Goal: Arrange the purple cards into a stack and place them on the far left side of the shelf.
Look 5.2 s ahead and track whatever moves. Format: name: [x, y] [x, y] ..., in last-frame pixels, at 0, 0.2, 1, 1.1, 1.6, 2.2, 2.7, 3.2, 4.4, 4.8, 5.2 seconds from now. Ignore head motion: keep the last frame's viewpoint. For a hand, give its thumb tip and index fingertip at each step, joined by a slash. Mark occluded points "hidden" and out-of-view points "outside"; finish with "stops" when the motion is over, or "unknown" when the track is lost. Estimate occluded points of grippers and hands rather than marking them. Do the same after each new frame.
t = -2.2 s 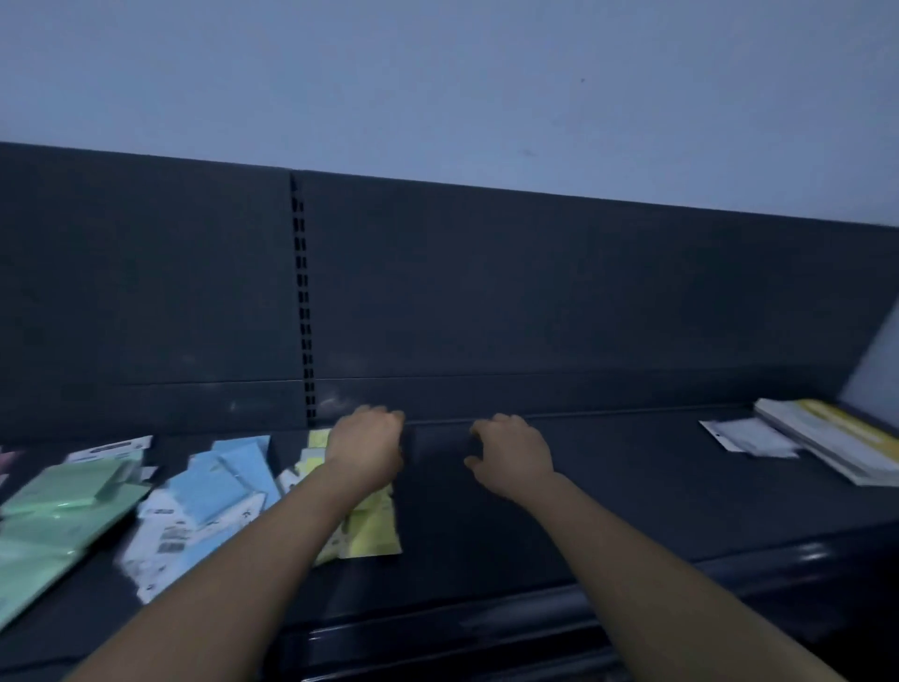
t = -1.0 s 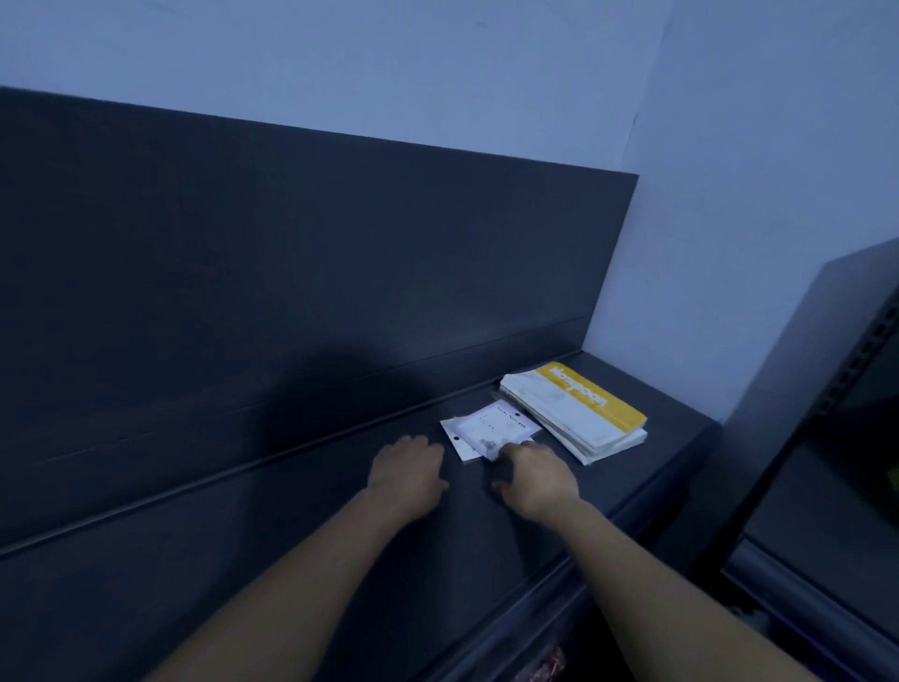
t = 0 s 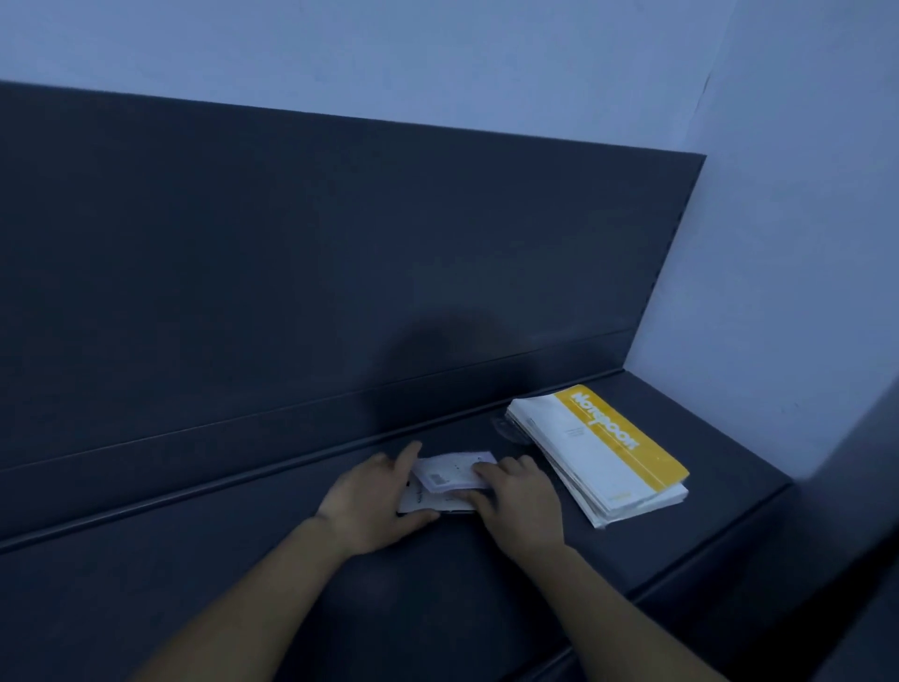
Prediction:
purple card pack: [455, 470] [429, 465] [207, 506] [128, 546] hidden hidden hidden hidden hidden hidden hidden
red card pack: [433, 498] [418, 489] [102, 604] outside hidden hidden hidden hidden hidden hidden hidden
left hand: [444, 508]/[420, 431] [405, 492]/[390, 433] outside outside unknown
right hand: [462, 501]/[477, 481] [445, 468]/[454, 472] [251, 507]/[224, 529] [184, 537]/[157, 565] outside unknown

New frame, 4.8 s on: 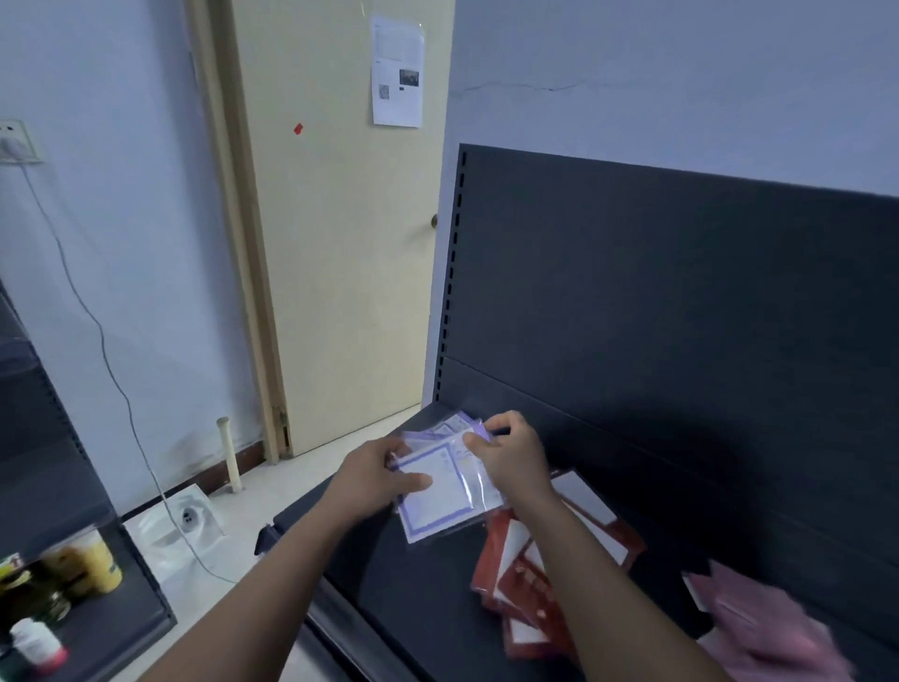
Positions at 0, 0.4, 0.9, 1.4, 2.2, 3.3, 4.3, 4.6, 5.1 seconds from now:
purple card pack: [447, 485] [411, 488] [402, 485] [400, 484] [380, 469] [405, 456] [429, 417] [429, 419] [423, 431]
stack of purple card packs: [447, 433] [447, 433] [439, 461] [430, 479] [418, 478] [447, 448] [464, 419] [465, 411] [466, 405]
left hand: [430, 477]/[414, 466] [413, 477]/[388, 451] [416, 473]/[418, 429] [422, 470]/[425, 424] [410, 456]/[411, 428] [434, 441]/[432, 414] [452, 396]/[443, 373] [450, 395]/[438, 373] [442, 401]/[429, 384]
right hand: [468, 436]/[482, 432] [443, 451]/[461, 433] [429, 458]/[463, 449] [466, 437]/[478, 438] [447, 444]/[467, 441] [483, 407]/[485, 400] [505, 375]/[511, 399] [492, 384]/[485, 388] [508, 380]/[503, 380]

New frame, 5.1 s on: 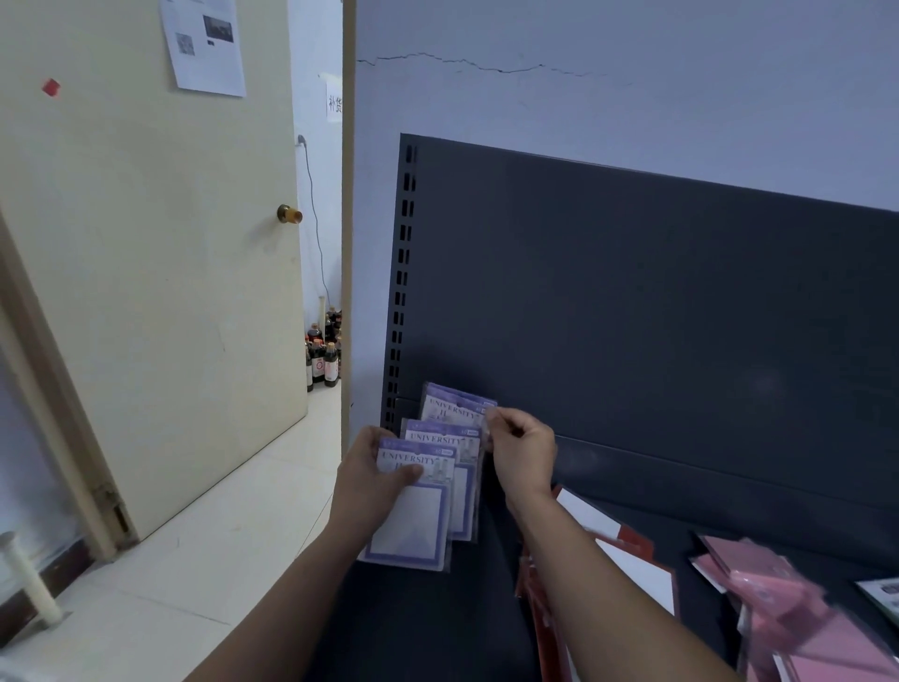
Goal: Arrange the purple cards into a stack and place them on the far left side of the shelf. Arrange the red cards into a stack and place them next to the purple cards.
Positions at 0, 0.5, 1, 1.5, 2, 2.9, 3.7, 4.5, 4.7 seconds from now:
purple card pack: [412, 506] [419, 470] [439, 447] [437, 447] [434, 449] [435, 442] stops
stack of purple card packs: [452, 457] [456, 443] [454, 432] [443, 432] [438, 436] stops
red card pack: hidden hidden hidden hidden hidden hidden [563, 509] [588, 528] [599, 500]
left hand: [421, 460]/[396, 441] [424, 429]/[405, 421] [439, 423]/[410, 387] [415, 459]/[401, 419] [417, 473]/[408, 436] [414, 460]/[403, 444] [540, 495]/[527, 461] [597, 616]/[543, 515] [603, 554]/[546, 471]
right hand: [488, 412]/[481, 414] [484, 417]/[493, 415] [490, 421]/[495, 415] [466, 469]/[465, 432] [458, 477]/[467, 453] [457, 467]/[468, 465] [570, 497]/[579, 500] [637, 554]/[620, 545] [645, 494]/[639, 485]

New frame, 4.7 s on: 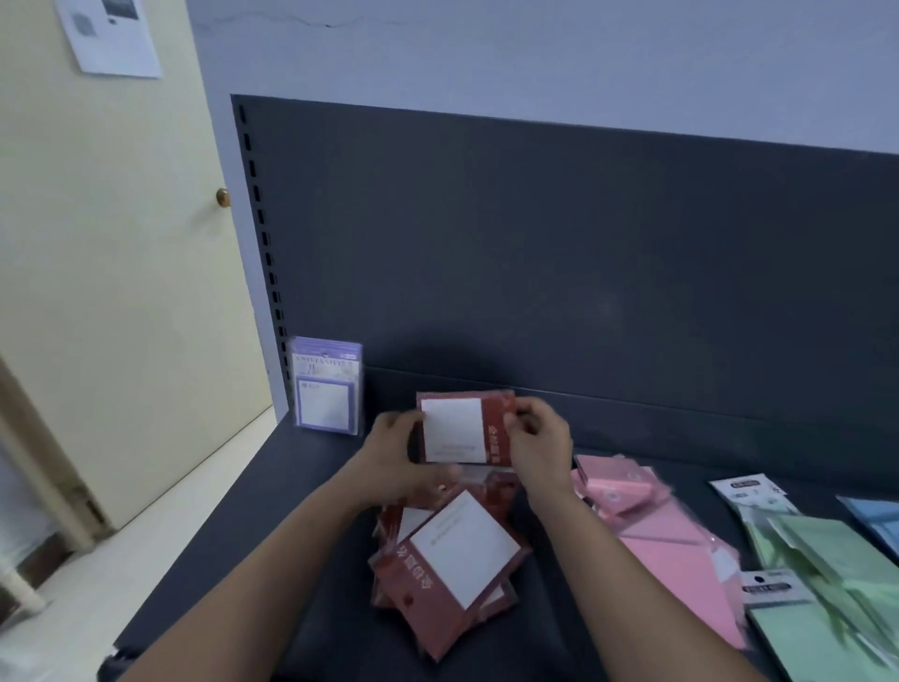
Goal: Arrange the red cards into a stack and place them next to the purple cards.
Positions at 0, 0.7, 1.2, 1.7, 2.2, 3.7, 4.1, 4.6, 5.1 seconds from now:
red card pack: [449, 565] [449, 565] [449, 565] [449, 565] [449, 565] [449, 565] [477, 533] [477, 425] [450, 417]
red card pack: [465, 427] [437, 409] [423, 400] [434, 401] [445, 412] [459, 408] stops
red card pack: hidden [470, 468] [495, 395] [459, 428] [446, 418] hidden hidden hidden hidden
red card pack: hidden [423, 503] [423, 503] [423, 503] [430, 504] [459, 415] [457, 414] [440, 411] hidden
left hand: [458, 471]/[424, 408] [422, 404]/[423, 395] [407, 392]/[406, 384] [446, 423]/[451, 404] [428, 414]/[430, 400] [443, 433]/[439, 396] [439, 436]/[439, 397] [439, 427]/[441, 395] [446, 443]/[443, 398]
right hand: [509, 419]/[501, 411] [473, 481]/[510, 470] [508, 373]/[502, 375] [446, 396]/[460, 380] [449, 477]/[449, 483] [485, 403]/[480, 391] [456, 535]/[447, 489] [496, 400]/[492, 400] [474, 401]/[477, 398]

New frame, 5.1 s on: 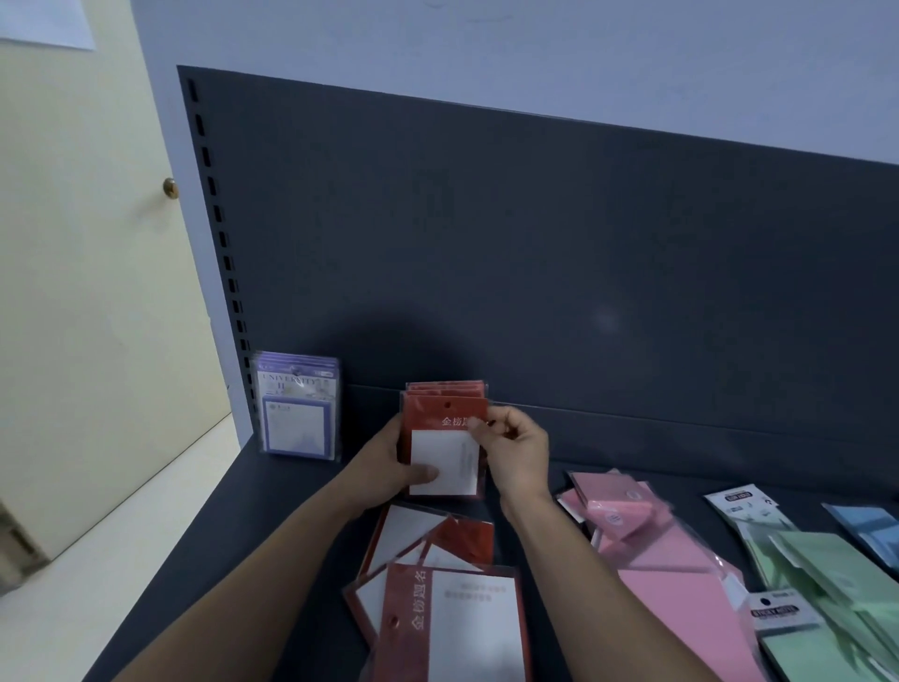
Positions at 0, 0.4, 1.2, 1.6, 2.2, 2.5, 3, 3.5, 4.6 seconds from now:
red card pack: [444, 446] [439, 439] [440, 441] [418, 451] hidden hidden hidden hidden hidden
red card pack: [445, 426] [442, 428] [442, 430] [434, 430] [444, 439] [443, 441] stops
red card pack: [449, 624] [449, 624] [459, 607] [466, 443] [439, 454] [437, 454] [438, 458] [439, 458] hidden
red card pack: hidden hidden [433, 675] [433, 675] [433, 675] [433, 675] [430, 666] [452, 664] [435, 475]
left hand: [434, 468]/[429, 417] [430, 467]/[421, 409] [428, 470]/[422, 418] [412, 458]/[426, 398] [421, 407]/[431, 390] [420, 405]/[429, 394] [419, 405]/[426, 391] [420, 407]/[425, 394] [417, 381]/[420, 412]
right hand: [465, 421]/[468, 419] [456, 432]/[472, 412] [420, 550]/[429, 529] [480, 407]/[489, 409] [473, 421]/[481, 432] [463, 432]/[493, 438] [412, 643]/[391, 576] [409, 580]/[422, 544] [475, 429]/[476, 433]

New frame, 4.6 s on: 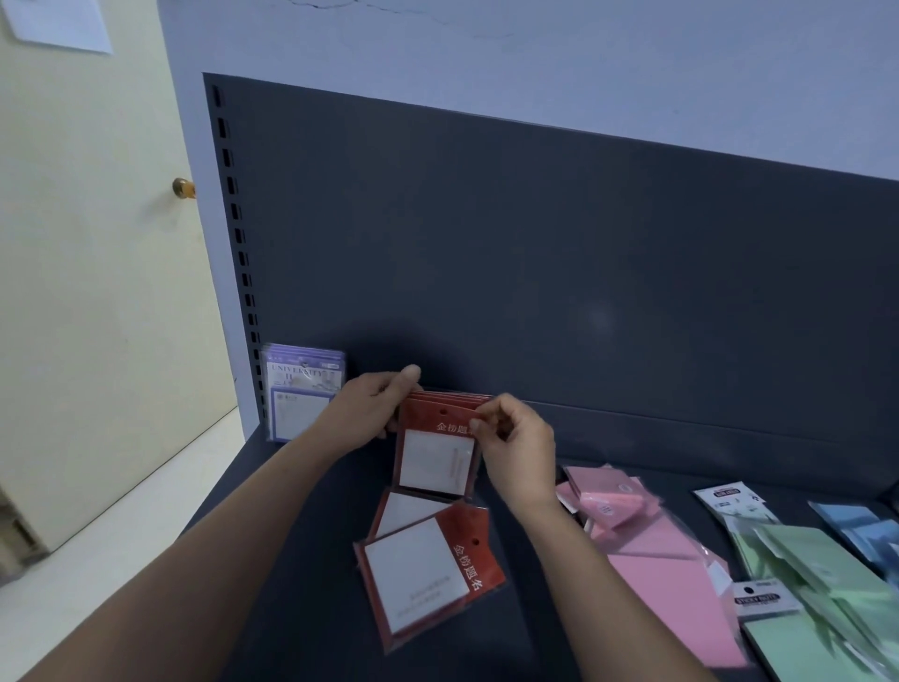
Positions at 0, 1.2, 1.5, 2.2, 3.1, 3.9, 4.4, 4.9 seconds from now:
red card pack: [428, 571] [441, 450] [430, 456] [438, 450] hidden hidden hidden hidden
red card pack: [412, 512] [412, 512] [412, 512] [422, 549] [437, 464] [441, 459] [450, 449] [454, 450]
left hand: [419, 373]/[422, 404] [414, 430]/[428, 402] [427, 426]/[425, 405] [428, 416]/[427, 385] [418, 409]/[428, 394] [424, 437]/[416, 369] [430, 462]/[412, 400] [438, 457]/[437, 393]
right hand: [474, 421]/[474, 424] [449, 412]/[441, 403] [433, 413]/[436, 391] [442, 576]/[464, 491] [436, 412]/[416, 400] [438, 464]/[474, 404] [448, 469]/[464, 411] [468, 467]/[479, 404]

